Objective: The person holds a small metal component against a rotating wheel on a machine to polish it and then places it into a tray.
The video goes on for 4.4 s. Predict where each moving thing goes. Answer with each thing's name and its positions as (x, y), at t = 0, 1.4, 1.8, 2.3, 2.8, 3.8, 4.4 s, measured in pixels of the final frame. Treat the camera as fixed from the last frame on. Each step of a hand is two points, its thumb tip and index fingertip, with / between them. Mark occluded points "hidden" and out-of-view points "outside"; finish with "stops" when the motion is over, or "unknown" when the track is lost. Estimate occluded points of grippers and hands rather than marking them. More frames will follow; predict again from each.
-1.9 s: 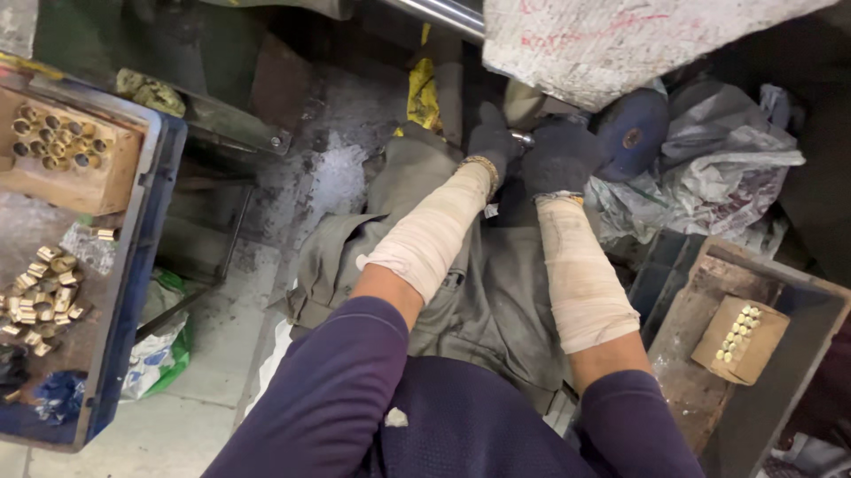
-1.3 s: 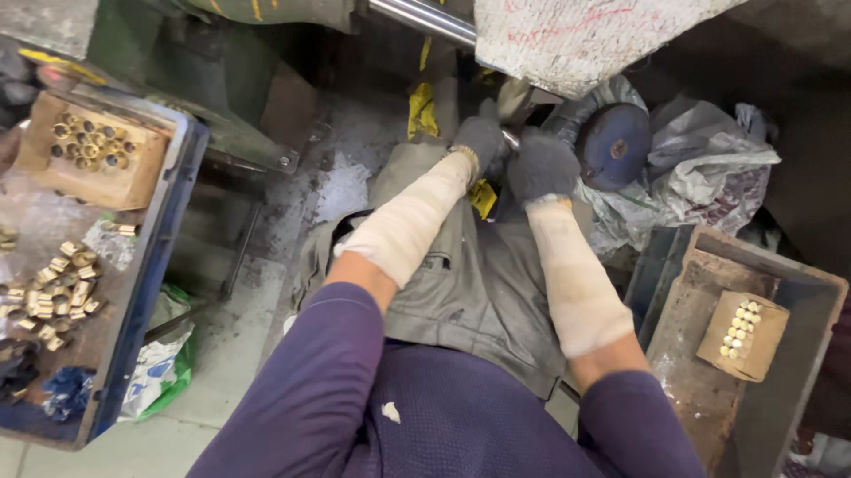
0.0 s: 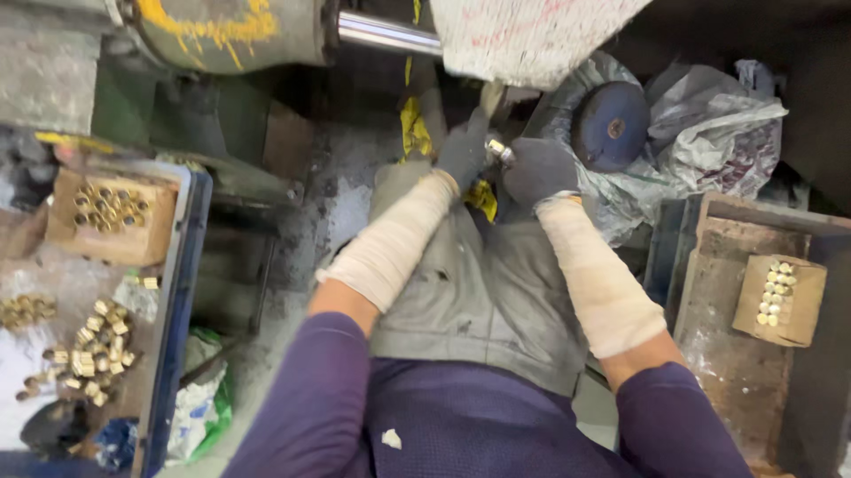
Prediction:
wooden-handled holder with metal ferrule: (509, 157) (503, 142) stops
left hand: (490, 126)/(490, 112) (505, 142)/(470, 125) (501, 141)/(465, 128) (480, 132)/(467, 139) (456, 124)/(483, 144) (473, 133)/(475, 143) (467, 114)/(485, 134)
right hand: (507, 164)/(512, 164) (514, 136)/(518, 139) stops

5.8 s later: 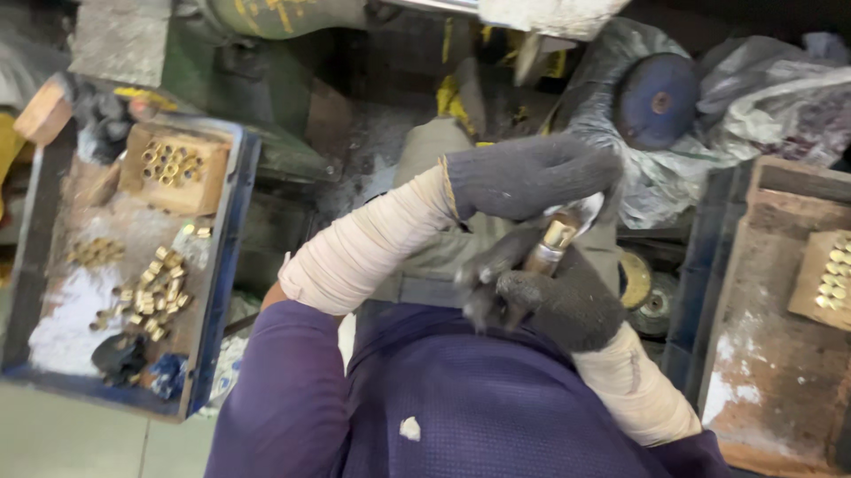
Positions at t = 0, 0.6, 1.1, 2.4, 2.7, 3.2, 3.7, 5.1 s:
wooden-handled holder with metal ferrule: (540, 263) (416, 212) (151, 216) hidden hidden hidden hidden (236, 239)
small brass cap: (560, 234) (442, 196) hidden hidden hidden hidden hidden (333, 228)
left hand: (592, 178)/(608, 174) (417, 234)/(402, 202) (176, 233)/(151, 231) (165, 222)/(154, 221) (145, 214)/(133, 212) (148, 219)/(132, 210) (159, 193)/(136, 182) (251, 254)/(257, 235)
right hand: (507, 283)/(490, 274) (380, 239)/(358, 175) (448, 171)/(433, 148) (418, 181)/(415, 162) (426, 171)/(423, 160) (430, 171)/(421, 162) (393, 188)/(398, 175) (346, 253)/(339, 211)

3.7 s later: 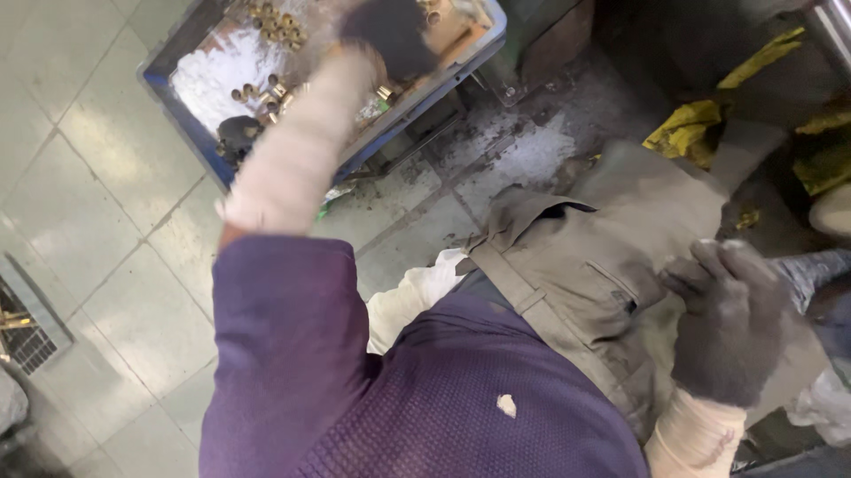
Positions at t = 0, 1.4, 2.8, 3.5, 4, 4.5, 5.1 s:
wooden-handled holder with metal ferrule: hidden (495, 172) (772, 323) (744, 321) (782, 322) (771, 322) (761, 319)
small brass cap: hidden (515, 191) (794, 325) (746, 292) (806, 309) (784, 295) (772, 285)
left hand: (442, 49)/(428, 16) (500, 200)/(512, 183) (764, 357)/(800, 318) (734, 324)/(752, 299) (782, 344)/(793, 324) (762, 328)/(778, 308) (754, 319)/(773, 293)
right hand: (706, 276)/(704, 254) (580, 276)/(607, 231) (797, 420)/(839, 423) outside outside (784, 240)/(771, 240) (819, 236)/(802, 239)

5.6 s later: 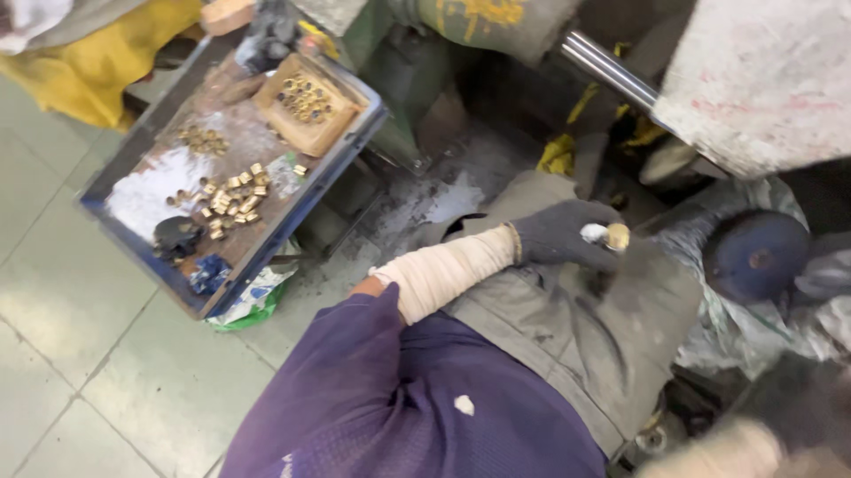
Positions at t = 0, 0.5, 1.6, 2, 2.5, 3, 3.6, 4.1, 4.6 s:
wooden-handled holder with metal ferrule: (612, 247) (667, 273) (695, 243) (676, 225) (663, 229) stops
small brass cap: (617, 236) (682, 267) (681, 233) (666, 216) (652, 220) stops
left hand: (617, 266)/(623, 243) (662, 297)/(675, 281) (669, 192)/(672, 216) (657, 197)/(651, 216) (638, 217)/(627, 206) (633, 208)/(625, 202) (636, 215)/(628, 205) (639, 223)/(629, 206) (636, 214)/(629, 204)
right hand: (722, 279)/(745, 278) (674, 288)/(708, 278) (685, 242)/(699, 224) (689, 230)/(690, 227) (685, 234)/(683, 237) (688, 226)/(685, 228) (678, 222)/(676, 225) (673, 236)/(677, 234) (678, 232)/(677, 238)

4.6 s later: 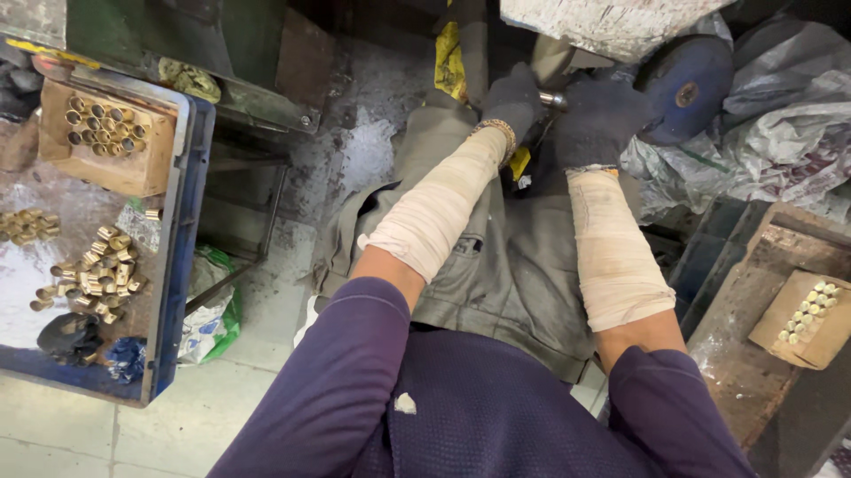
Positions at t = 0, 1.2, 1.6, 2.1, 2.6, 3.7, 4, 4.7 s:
left hand: (533, 88)/(523, 79) (559, 67)/(564, 90) (539, 89)/(523, 72) (554, 96)/(519, 72) (541, 96)/(524, 75) (553, 101)/(523, 80) (546, 95)/(522, 79) (555, 90)/(527, 69)
right hand: (575, 100)/(577, 105) (555, 115)/(564, 94) (566, 88)/(569, 91) (564, 91)/(569, 94) (561, 86)/(568, 89) (573, 99)/(576, 101) (562, 90)/(565, 95) (573, 90)/(577, 93)

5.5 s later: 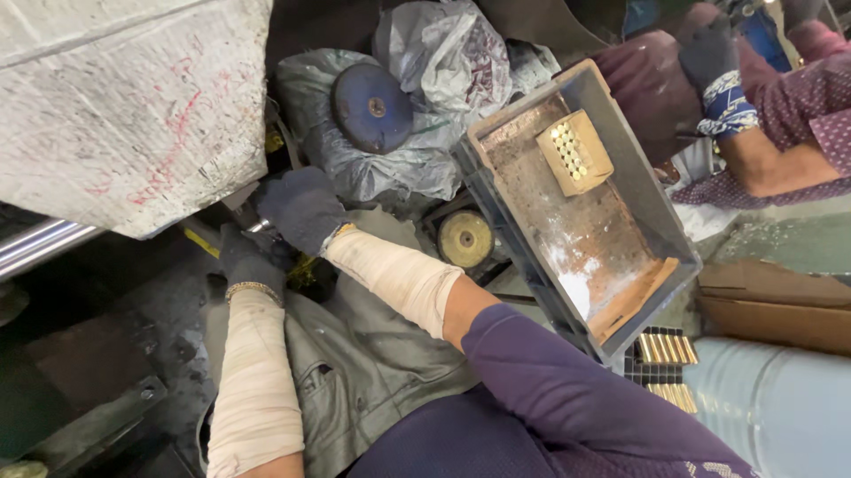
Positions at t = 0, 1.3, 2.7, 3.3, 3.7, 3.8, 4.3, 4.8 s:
wooden-handled holder with metal ferrule: (266, 223) (270, 231) (288, 206) (285, 206) (282, 205) (287, 225) outside (304, 293)
small brass cap: (255, 228) (260, 235) (277, 211) (273, 211) (269, 208) (271, 226) (332, 432) (286, 280)
left hand: (233, 219)/(253, 225) (237, 222)/(265, 215) (288, 209)/(269, 216) (277, 205)/(278, 214) (259, 197)/(272, 201) (249, 202)/(244, 203) (336, 378)/(370, 348) (249, 252)/(280, 249)
right hand: (276, 209)/(277, 210) (282, 216)/(283, 215) (280, 202)/(286, 202) (279, 203)/(286, 202) (283, 210)/(281, 204) (291, 234)/(292, 226) outside (316, 335)/(322, 326)

